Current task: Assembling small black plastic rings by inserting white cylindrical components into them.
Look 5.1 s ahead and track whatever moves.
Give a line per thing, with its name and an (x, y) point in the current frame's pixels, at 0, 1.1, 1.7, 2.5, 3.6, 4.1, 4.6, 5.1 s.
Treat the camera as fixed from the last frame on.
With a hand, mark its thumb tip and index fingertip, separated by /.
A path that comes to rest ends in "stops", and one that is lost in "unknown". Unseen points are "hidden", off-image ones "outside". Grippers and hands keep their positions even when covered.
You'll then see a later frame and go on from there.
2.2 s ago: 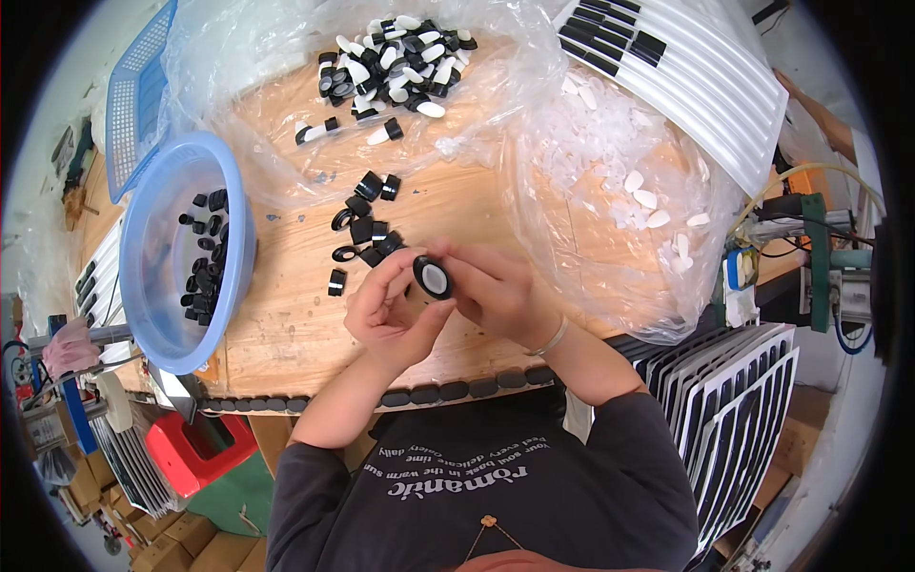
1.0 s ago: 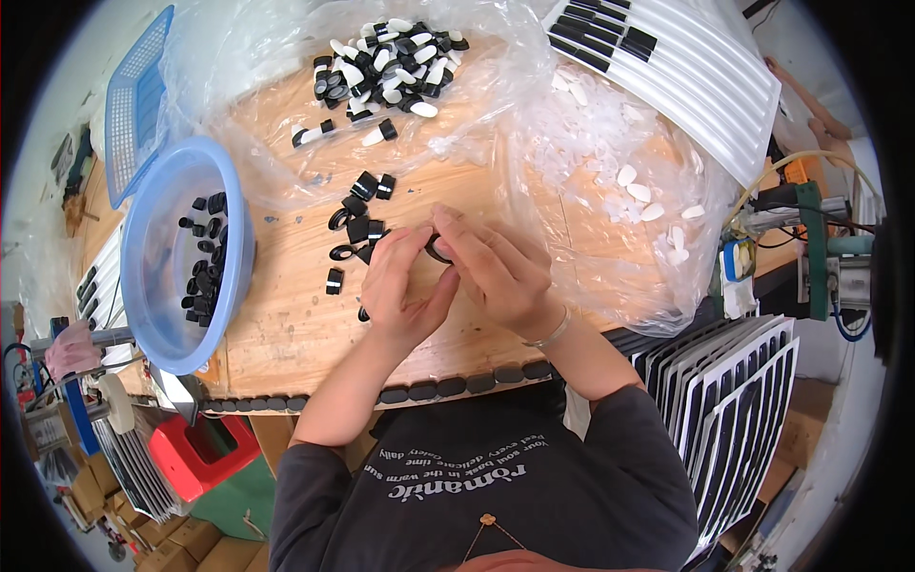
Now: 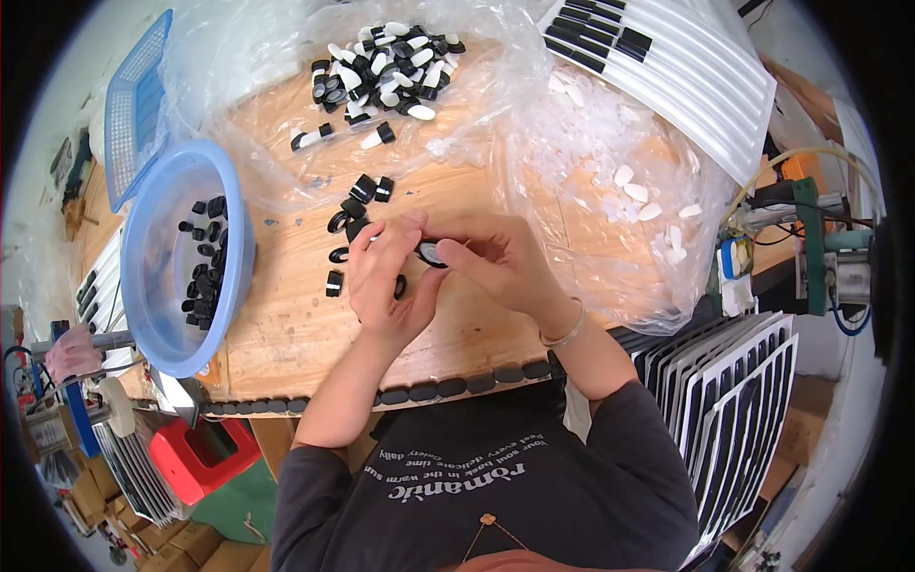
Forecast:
black plastic ring: (430, 253) (397, 230) (404, 233) (432, 263) (379, 56) hidden hidden hidden
white oval plastic insert: (433, 253) (396, 228) (402, 230) (438, 260) (368, 65) hidden hidden hidden
black plastic ring: (385, 189) (385, 189) (385, 189) (385, 189) (385, 189) (412, 208) (438, 227) (428, 223)
left hand: (430, 257)/(414, 230) (404, 242)/(382, 206) (406, 244)/(391, 208) (442, 270)/(427, 242) (332, 201)/(327, 180) (400, 212)/(399, 195) (436, 231)/(441, 215) (429, 232)/(428, 210)
right hand: (448, 244)/(432, 217) (635, 180)/(636, 171) (592, 178)/(590, 171) (438, 259)/(452, 254) (380, 65)/(401, 36) (607, 160)/(610, 158) (589, 182)/(594, 181) (541, 182)/(539, 174)

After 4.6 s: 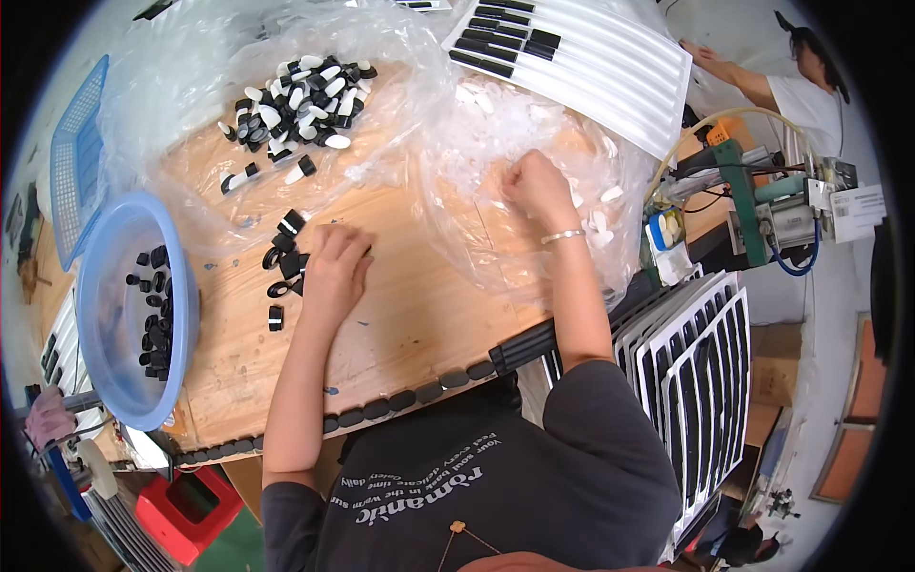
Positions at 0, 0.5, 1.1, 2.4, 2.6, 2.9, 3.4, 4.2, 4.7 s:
black plastic ring: (366, 249) (355, 246) (321, 243) (352, 255) (348, 260) (372, 240) (380, 239) (367, 253) (353, 257)
white oval plastic insert: hidden hidden hidden (367, 251) (359, 258) (389, 238) (396, 238) (377, 246) (364, 254)
left hand: (364, 253)/(367, 237) (358, 255)/(354, 234) (324, 251)/(315, 235) (355, 267)/(347, 242) (359, 271)/(351, 246) (360, 261)/(350, 238) (366, 255)/(360, 249) (353, 265)/(350, 254) (349, 266)/(345, 255)
right hand: (508, 184)/(514, 182) (459, 192)/(456, 184) (544, 132)/(556, 133) (377, 254)/(371, 244) (369, 261)/(360, 251) (383, 250)/(375, 242) (383, 248)/(374, 239) (374, 268)/(376, 232) (371, 272)/(374, 251)

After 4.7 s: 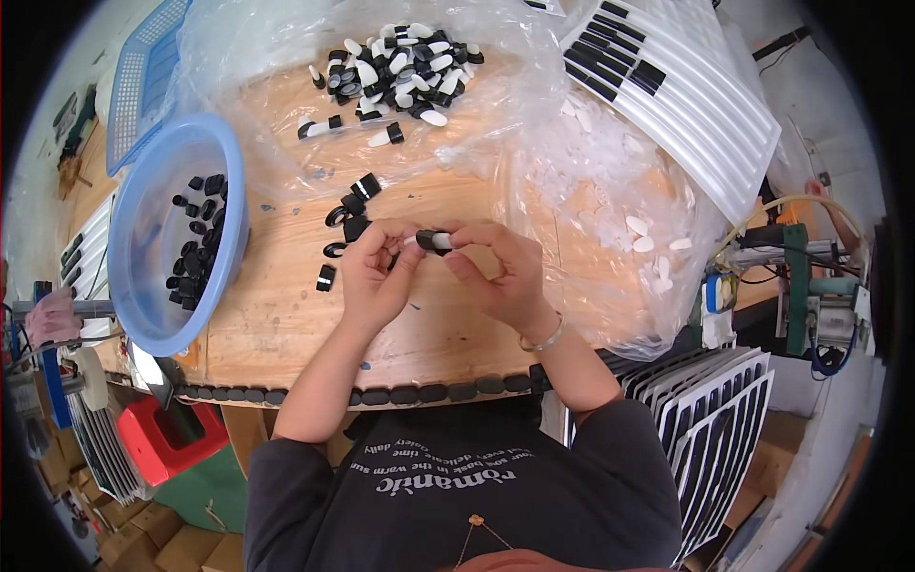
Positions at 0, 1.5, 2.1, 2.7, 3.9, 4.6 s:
black plastic ring: (427, 240) (444, 249) (397, 238) (430, 255) (448, 267) (450, 266)
white oval plastic insert: (440, 240) (447, 250) (396, 237) (429, 255) (446, 267) (450, 266)
left hand: (420, 247)/(419, 235) (437, 261)/(431, 238) (401, 249)/(386, 217) (430, 268)/(417, 233) (444, 281)/(438, 246) (450, 279)/(445, 246)
right hand: (443, 260)/(455, 240) (444, 270)/(450, 255) (592, 220)/(592, 208) (588, 237)/(597, 228) (590, 230)/(591, 224) (566, 250)/(563, 239)

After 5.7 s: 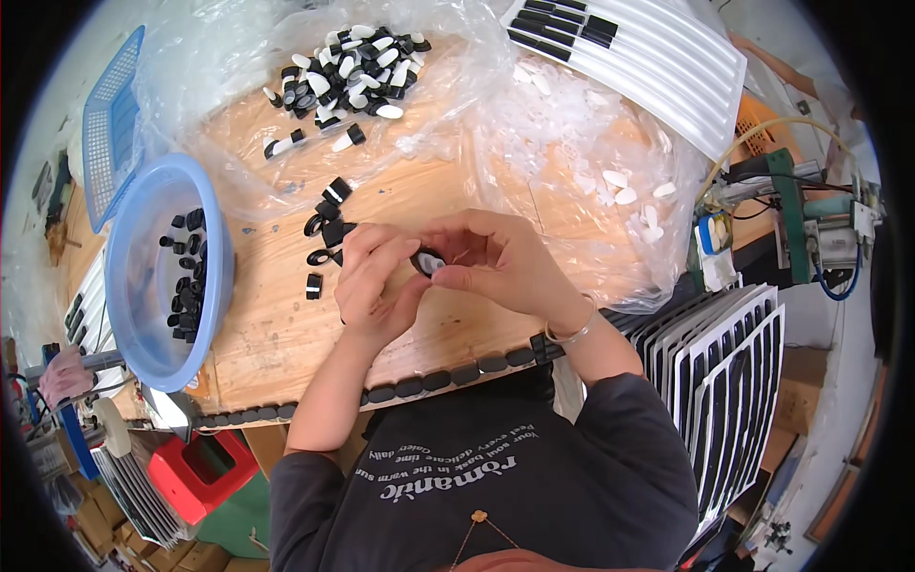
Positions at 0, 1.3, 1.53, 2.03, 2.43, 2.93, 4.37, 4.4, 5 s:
black plastic ring: (427, 262) (407, 231) (412, 233) (407, 248) (401, 245) (405, 248) (391, 104) (380, 78) hidden
white oval plastic insert: (429, 262) (402, 232) (407, 235) (410, 244) (402, 245) (409, 248) (371, 111) (358, 89) hidden
left hand: (431, 268)/(415, 243) (401, 241)/(388, 218) (410, 246)/(397, 219) (414, 253)/(397, 232) (406, 251)/(389, 231) (414, 250)/(397, 237) (279, 283)/(274, 210) (251, 381)/(244, 233) outside/(360, 472)
right hand: (435, 276)/(425, 233) (514, 167)/(519, 167) (517, 176)/(523, 178) (417, 243)/(425, 239) (404, 252)/(415, 252) (411, 248)/(421, 237) (401, 113)/(392, 110) (389, 76)/(381, 75) (577, 38)/(566, 34)

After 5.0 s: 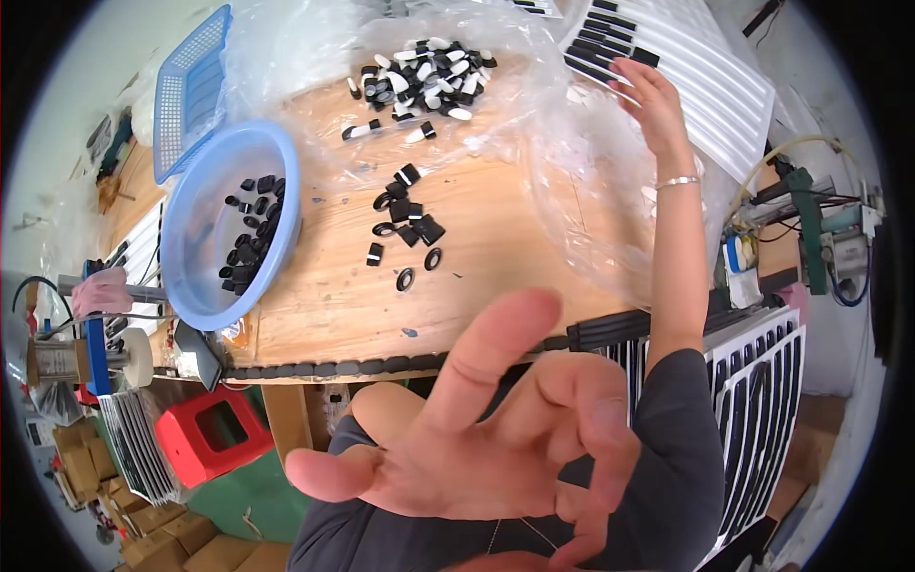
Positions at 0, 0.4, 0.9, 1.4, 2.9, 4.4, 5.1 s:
black plastic ring: (429, 230) (429, 230) (436, 230) (466, 245) (484, 197) (468, 192) (469, 189)
white oval plastic insert: hidden hidden hidden (586, 95) (499, 177) (487, 192) (486, 186)
left hand: (288, 460)/(468, 251) (208, 345)/(259, 210) (435, 239)/(428, 232) (448, 247)/(460, 232) (483, 214)/(485, 192) (456, 197)/(456, 189) (453, 193)/(455, 191)
right hand: (622, 65)/(614, 62) (610, 156)/(612, 158) (603, 181)/(606, 181) (587, 103)/(595, 98) (504, 168)/(496, 173) (475, 202)/(465, 189) (471, 200)/(489, 166)

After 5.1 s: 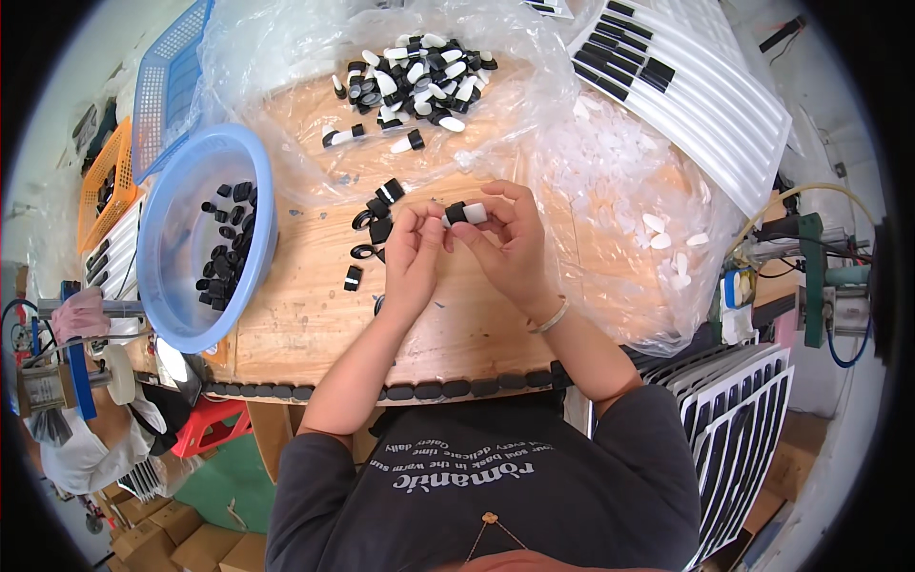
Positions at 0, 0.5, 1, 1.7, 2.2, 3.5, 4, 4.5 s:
black plastic ring: (456, 214) (454, 218) (459, 220) (456, 230) (438, 219) (462, 242) (455, 242) (455, 255)
white oval plastic insert: (475, 213) (466, 219) (448, 225) (460, 230) (440, 218) (471, 242) hidden hidden
left hand: (437, 220)/(440, 216) (439, 220)/(443, 212) (443, 228)/(444, 215) (450, 242)/(451, 222) (439, 229)/(424, 199) (466, 255)/(461, 224) (465, 256)/(454, 220) (465, 268)/(457, 235)
right hand: (457, 229)/(480, 191) (456, 237)/(478, 211) (461, 237)/(468, 223) (462, 250)/(470, 235) (471, 241)/(476, 229) (483, 242)/(476, 235) (463, 244)/(451, 221) (457, 256)/(443, 232)

